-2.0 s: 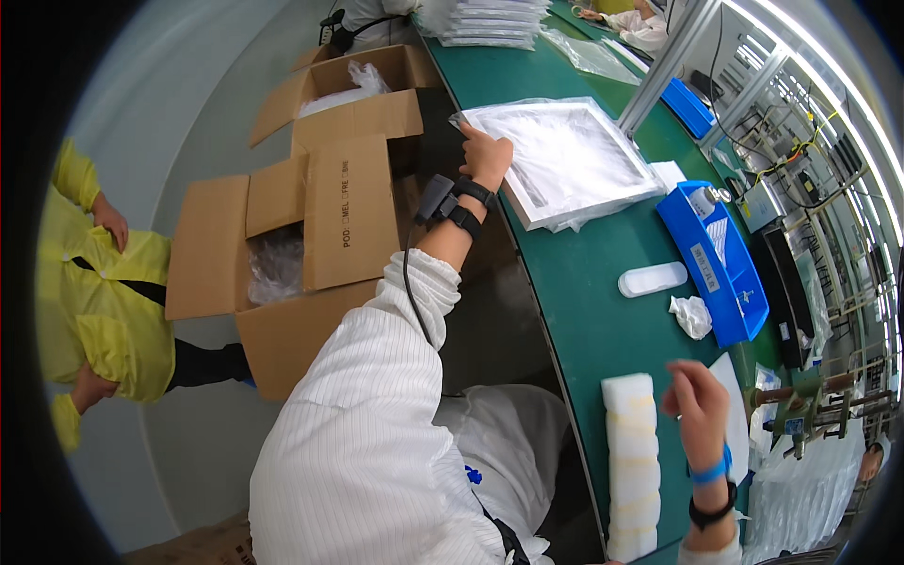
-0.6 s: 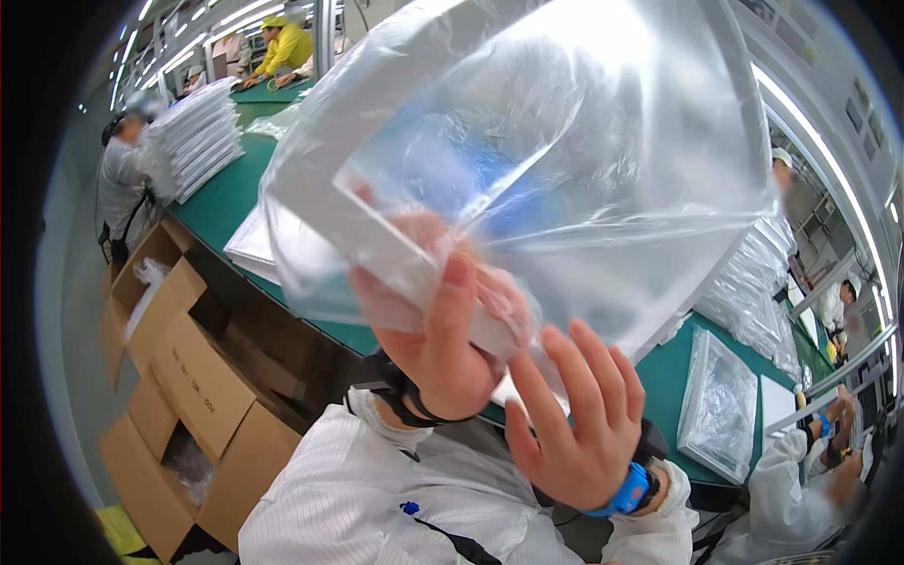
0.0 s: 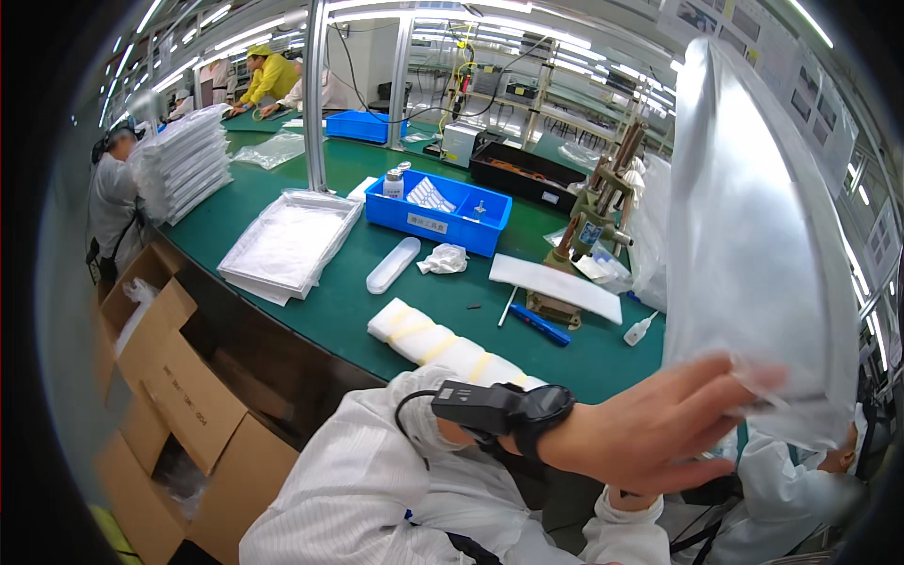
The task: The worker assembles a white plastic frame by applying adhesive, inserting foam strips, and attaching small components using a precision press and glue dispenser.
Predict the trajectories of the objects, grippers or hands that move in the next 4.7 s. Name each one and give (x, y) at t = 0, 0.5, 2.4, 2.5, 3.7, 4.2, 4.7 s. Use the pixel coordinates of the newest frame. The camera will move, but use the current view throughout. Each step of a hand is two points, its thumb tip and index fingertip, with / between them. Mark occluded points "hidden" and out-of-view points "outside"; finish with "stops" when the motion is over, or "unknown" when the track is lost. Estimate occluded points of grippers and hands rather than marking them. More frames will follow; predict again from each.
white plastic frame: (756, 247) (697, 309) (625, 323) (618, 319) (574, 365) (540, 337) (537, 338)
clear plastic bag: (756, 247) (710, 309) (176, 472) (173, 472) hidden hidden hidden
left hand: (710, 441)/(742, 397) (597, 237)/(627, 227) (199, 463)/(194, 462) (202, 460)/(196, 459) (500, 342)/(505, 317) (469, 308)/(468, 290) (472, 297)/(491, 286)
right hand: (689, 390)/(711, 370) (734, 458)/(746, 430) (708, 365)/(718, 345) (712, 370)/(720, 351) (661, 388)/(649, 383) (625, 345)/(611, 349) (645, 347)/(651, 331)

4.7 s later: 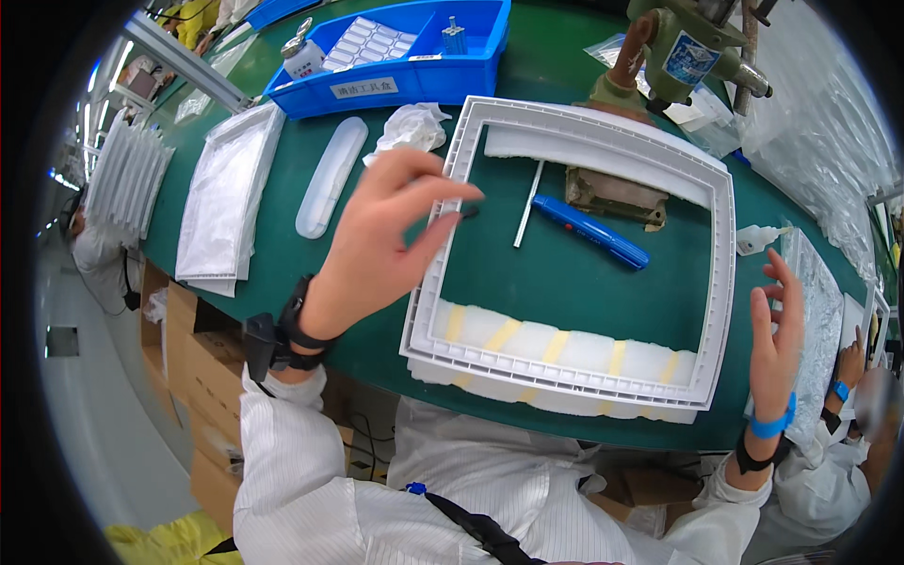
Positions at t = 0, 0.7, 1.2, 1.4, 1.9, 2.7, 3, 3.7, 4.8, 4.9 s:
blue pen-shaped tester: (590, 232) (650, 238) (603, 228) (603, 207) (618, 193) (618, 189) (619, 188) (624, 184) (621, 275) (620, 281)
silver rod of stacked magnets: (528, 203) (528, 203) (557, 183) (545, 204) (573, 223) (578, 221) (579, 216) hidden (446, 267) (448, 268)
left hand: (438, 217)/(468, 190) (517, 226)/(528, 229) (517, 233)/(522, 237) (505, 242)/(513, 248) (505, 254)/(515, 254) (498, 233)/(536, 242) (508, 237)/(533, 233) (526, 205)/(537, 191) (519, 272)/(557, 233) (517, 273)/(553, 233)
right hand: (760, 291)/(772, 255) (672, 273)/(685, 253) (640, 246)/(635, 216) (634, 240)/(628, 200) (641, 228)/(641, 204) (633, 227)/(635, 204) (631, 227)/(632, 204) (624, 217)/(623, 197) (624, 286)/(659, 287) (623, 293)/(659, 294)

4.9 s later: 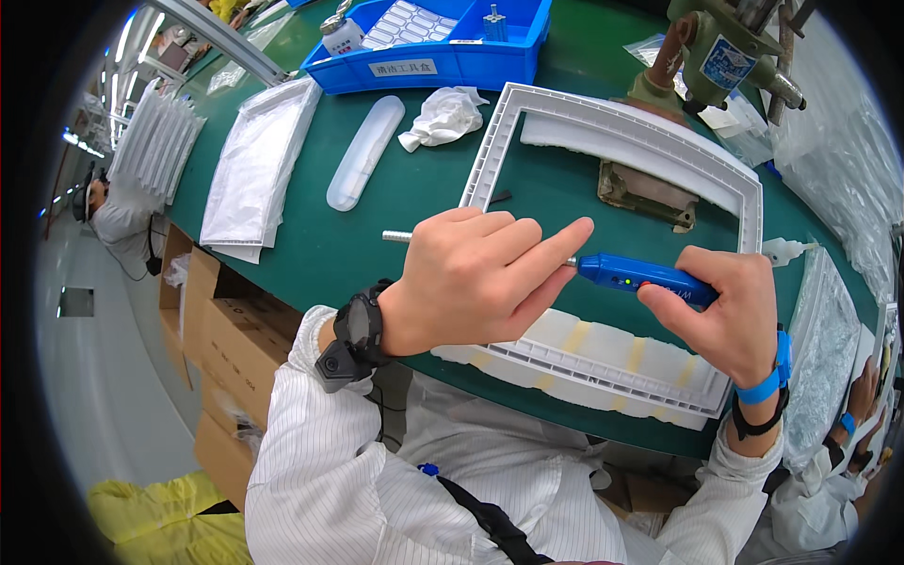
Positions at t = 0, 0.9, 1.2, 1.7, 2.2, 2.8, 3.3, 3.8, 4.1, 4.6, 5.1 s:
blue pen-shaped tester: (647, 278) (654, 265) (699, 330) stops
silver rod of stacked magnets: (480, 249) (393, 180) (605, 301) (704, 263) (695, 269) (676, 330) (654, 383) (656, 373) (650, 391) (762, 427) (850, 311)
left hand: (546, 262)/(585, 225) (411, 202)/(440, 157) (546, 215)/(613, 170) (638, 261)/(707, 241) (634, 259)/(680, 251) (618, 352)/(656, 359) (609, 384)/(646, 373) (613, 375)/(646, 369) (606, 392)/(637, 387) (611, 129)/(614, 122) (636, 98)/(635, 91)
right hand: (648, 293)/(683, 298) (658, 273)/(677, 265) (687, 260)/(695, 216) (739, 290)/(730, 258) (730, 293)/(724, 262) (664, 361)/(676, 351) (666, 388)/(671, 379) (657, 378)/(674, 373) (651, 388)/(671, 383) (745, 426)/(766, 412) (845, 330)/(837, 300)

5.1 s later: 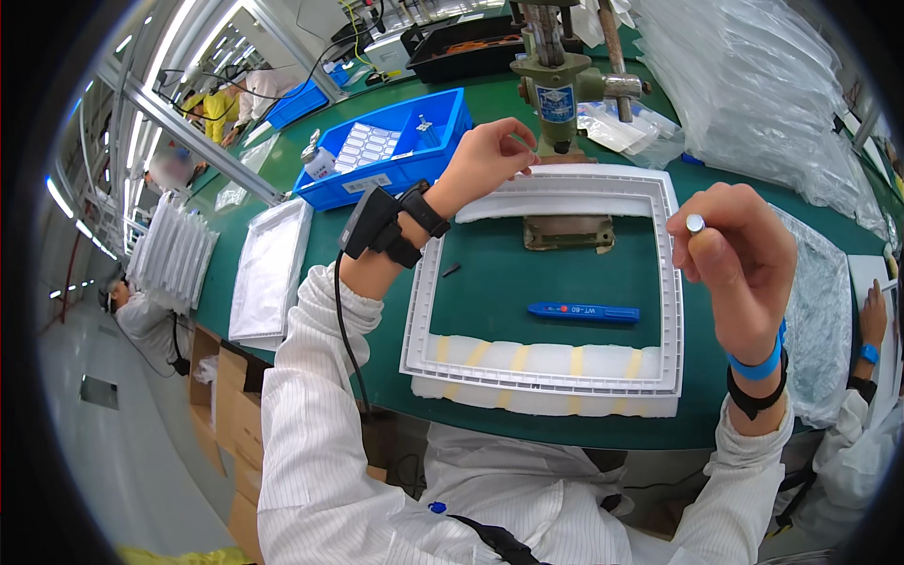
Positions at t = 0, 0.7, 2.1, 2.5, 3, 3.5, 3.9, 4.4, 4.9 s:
silver rod of stacked magnets: (695, 223) (684, 215) (561, 307) (551, 335) (567, 294) (563, 288) (563, 290) (560, 290) (565, 303)
left hand: (533, 157)/(533, 151) (542, 176)/(546, 171) (530, 310)/(566, 279) (527, 323)/(561, 303) (423, 252)/(431, 237) (422, 271)/(428, 256) (419, 265)/(426, 247) (423, 263)/(431, 240) (505, 303)/(529, 259)
right hand: (692, 240)/(679, 223) (683, 230)/(670, 216) (571, 314)/(565, 298) (569, 334)/(556, 317) (581, 303)/(558, 276) (575, 292)/(555, 270) (577, 293)/(555, 272) (575, 292)/(554, 271) (561, 311)/(551, 292)

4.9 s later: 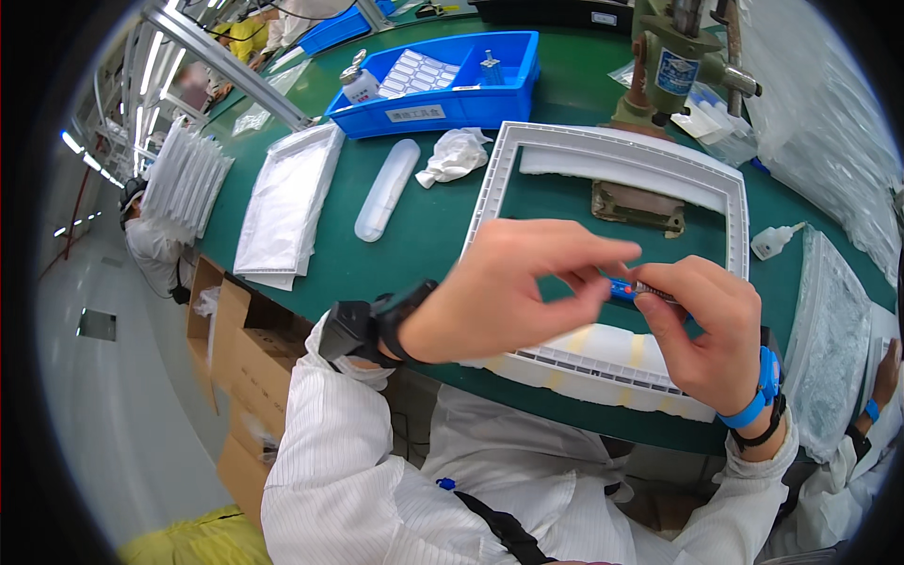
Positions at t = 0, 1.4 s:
silver rod of stacked magnets: (655, 292) (712, 279)
left hand: (586, 278)/(624, 235) (589, 352)/(609, 344)
right hand: (648, 299)/(644, 278) (702, 276)/(699, 256)

